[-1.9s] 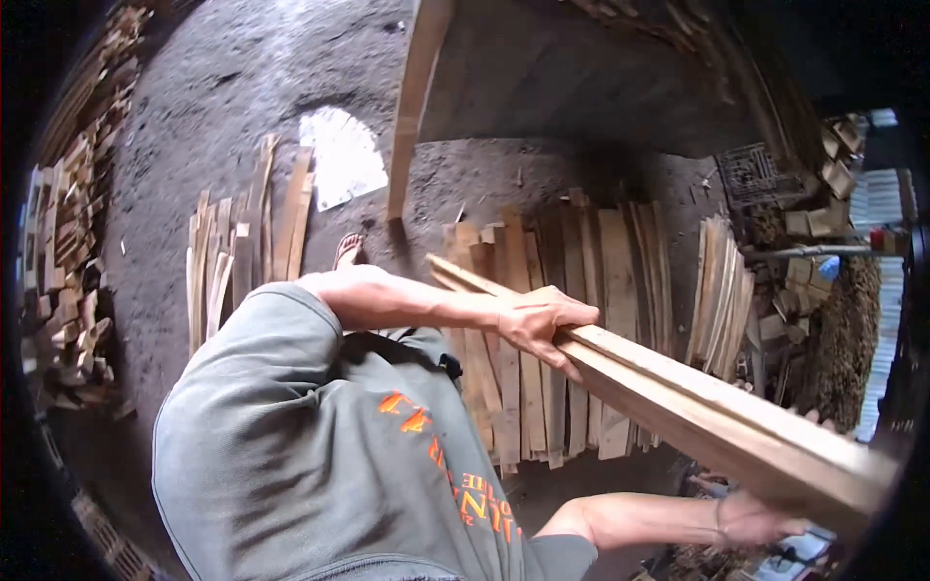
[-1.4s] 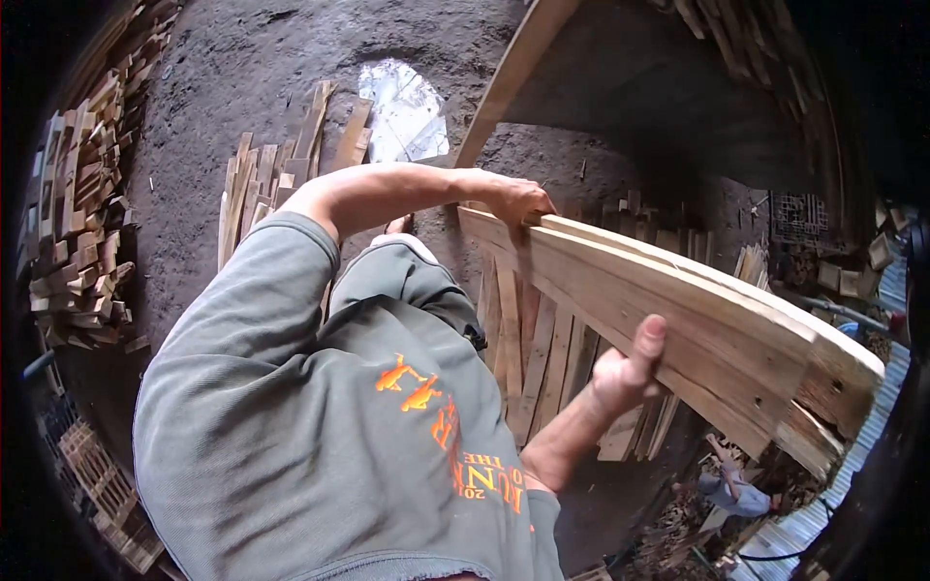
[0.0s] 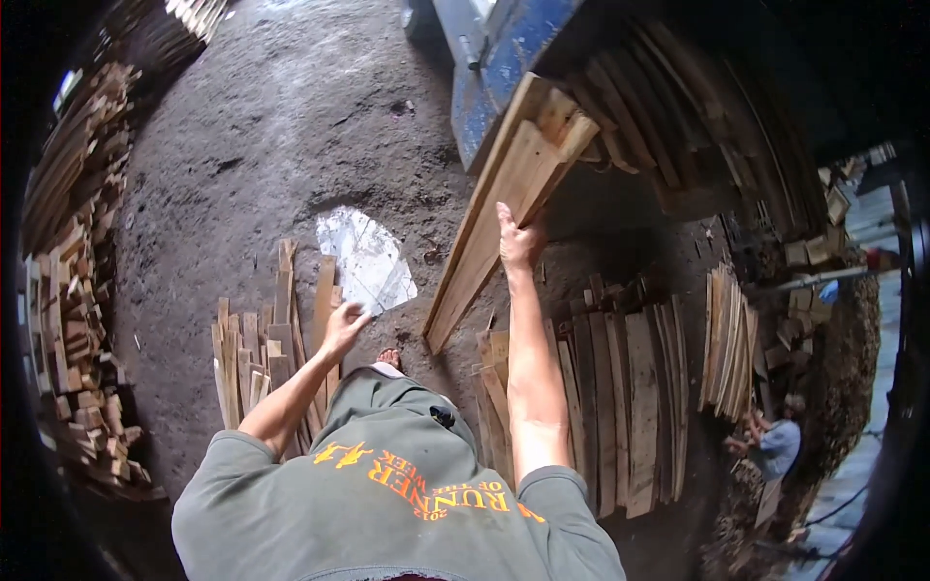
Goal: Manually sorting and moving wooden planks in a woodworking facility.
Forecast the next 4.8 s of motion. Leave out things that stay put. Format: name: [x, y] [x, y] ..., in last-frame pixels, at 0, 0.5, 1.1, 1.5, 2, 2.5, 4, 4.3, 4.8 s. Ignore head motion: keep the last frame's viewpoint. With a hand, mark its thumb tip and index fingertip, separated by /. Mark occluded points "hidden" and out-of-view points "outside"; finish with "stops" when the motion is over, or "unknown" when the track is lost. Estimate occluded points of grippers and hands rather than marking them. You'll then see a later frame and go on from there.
reddish-brown wooden plank: [491, 232] [501, 343] [629, 515] [635, 422] [552, 406] stops
long pale wooden plank: [511, 215] [598, 347] [570, 343] [485, 364] [417, 374] [306, 409] [266, 472] [266, 472] hidden
left hand: [370, 318]/[363, 308] [642, 399]/[681, 332] [649, 309]/[672, 283] [552, 394]/[563, 360] [463, 432]/[413, 383] [175, 463]/[118, 471] [316, 494]/[317, 492] [300, 463]/[305, 471] [486, 375]/[480, 362]
right hand: [501, 205]/[527, 196] [532, 361]/[543, 354] [694, 527]/[696, 526] [661, 370]/[667, 371] [468, 451]/[469, 441] [520, 420]/[520, 417] [455, 463]/[457, 457] [493, 455]/[493, 453] [557, 430]/[555, 427]

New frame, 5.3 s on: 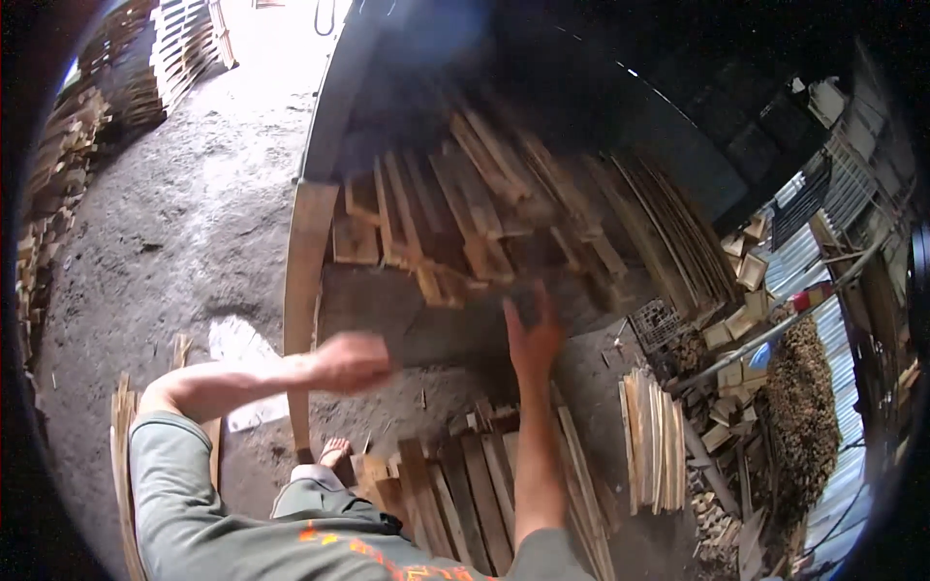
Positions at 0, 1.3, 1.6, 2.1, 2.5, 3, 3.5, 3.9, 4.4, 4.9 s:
light brown wooden plank: hidden [570, 394] [549, 484] [503, 440] [541, 580] [456, 512] [358, 404] [321, 327] [313, 323] [371, 466]
wide weathered wooden plank: hidden [600, 379] [561, 447] [522, 413] [557, 541] [494, 471] [420, 391] [372, 330] [368, 318] [386, 401]
left hand: [379, 378]/[388, 370] [470, 358]/[522, 394] [486, 329]/[553, 345] [502, 504]/[495, 474] outside/[444, 561] [324, 490]/[352, 470] [268, 425]/[271, 405] [187, 467]/[182, 470] [234, 388]/[230, 368] [394, 498]/[406, 433]
right hand: [506, 309]/[534, 287] [607, 573]/[638, 538] outside outside outside/[711, 551] [380, 519]/[460, 500] [304, 391]/[319, 387] [305, 300]/[329, 303] [299, 307]/[316, 312] [340, 489]/[366, 465]

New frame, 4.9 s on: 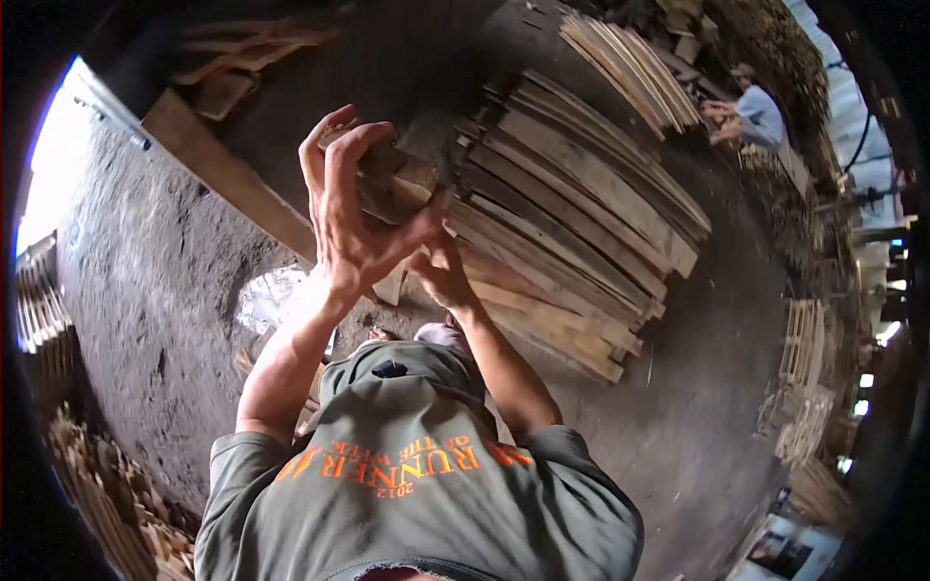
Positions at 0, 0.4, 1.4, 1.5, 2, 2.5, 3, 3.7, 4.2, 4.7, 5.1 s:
light brown wooden plank: [407, 218] [612, 272] [507, 247] stops
wide weathered wooden plank: [381, 182] [325, 239] [292, 370] [295, 372] [341, 322] [294, 340] [352, 496] [352, 496] [352, 496] hidden hidden
left hand: [435, 198]/[376, 119] [394, 160]/[335, 98] [358, 359]/[231, 361] [355, 370]/[234, 381] [421, 505]/[335, 566] [474, 493]/[477, 487] [466, 495]/[470, 490] [395, 402]/[398, 405] [322, 236]/[302, 236] [131, 71]/[91, 100] [144, 68]/[104, 95]
right hand: [403, 260]/[403, 222] [680, 263]/[691, 248] [451, 332]/[441, 300] [430, 343]/[416, 300] [390, 405]/[375, 400] [383, 559]/[354, 539] [368, 523]/[363, 507] [519, 284]/[522, 292] [542, 240]/[542, 245] outside outside

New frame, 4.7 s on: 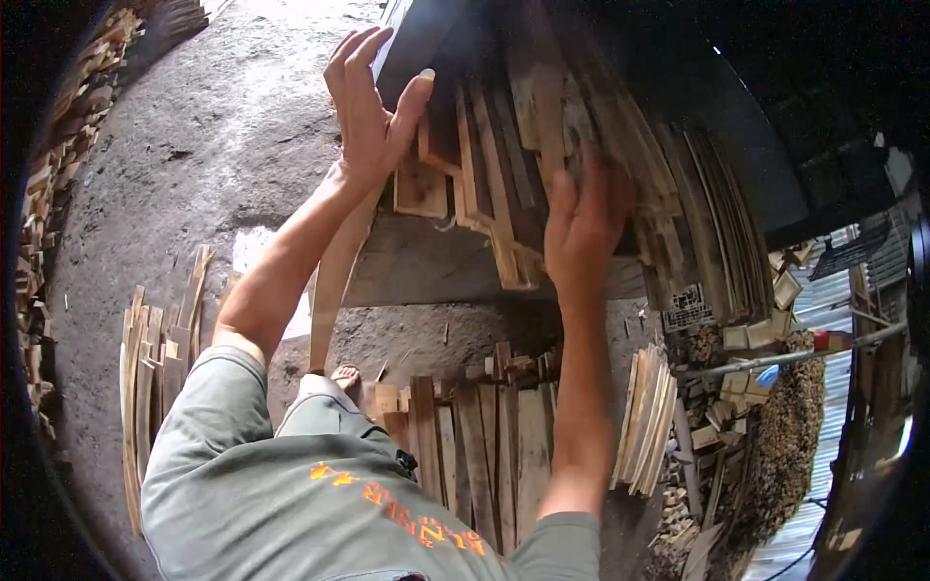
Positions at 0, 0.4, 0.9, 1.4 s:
bunch of narrow wooden planks: [559, 109] [544, 79] [558, 105] [590, 143]
right hand: [560, 176]/[582, 146] [528, 117]/[539, 103] [557, 170]/[558, 121] [615, 251]/[624, 202]

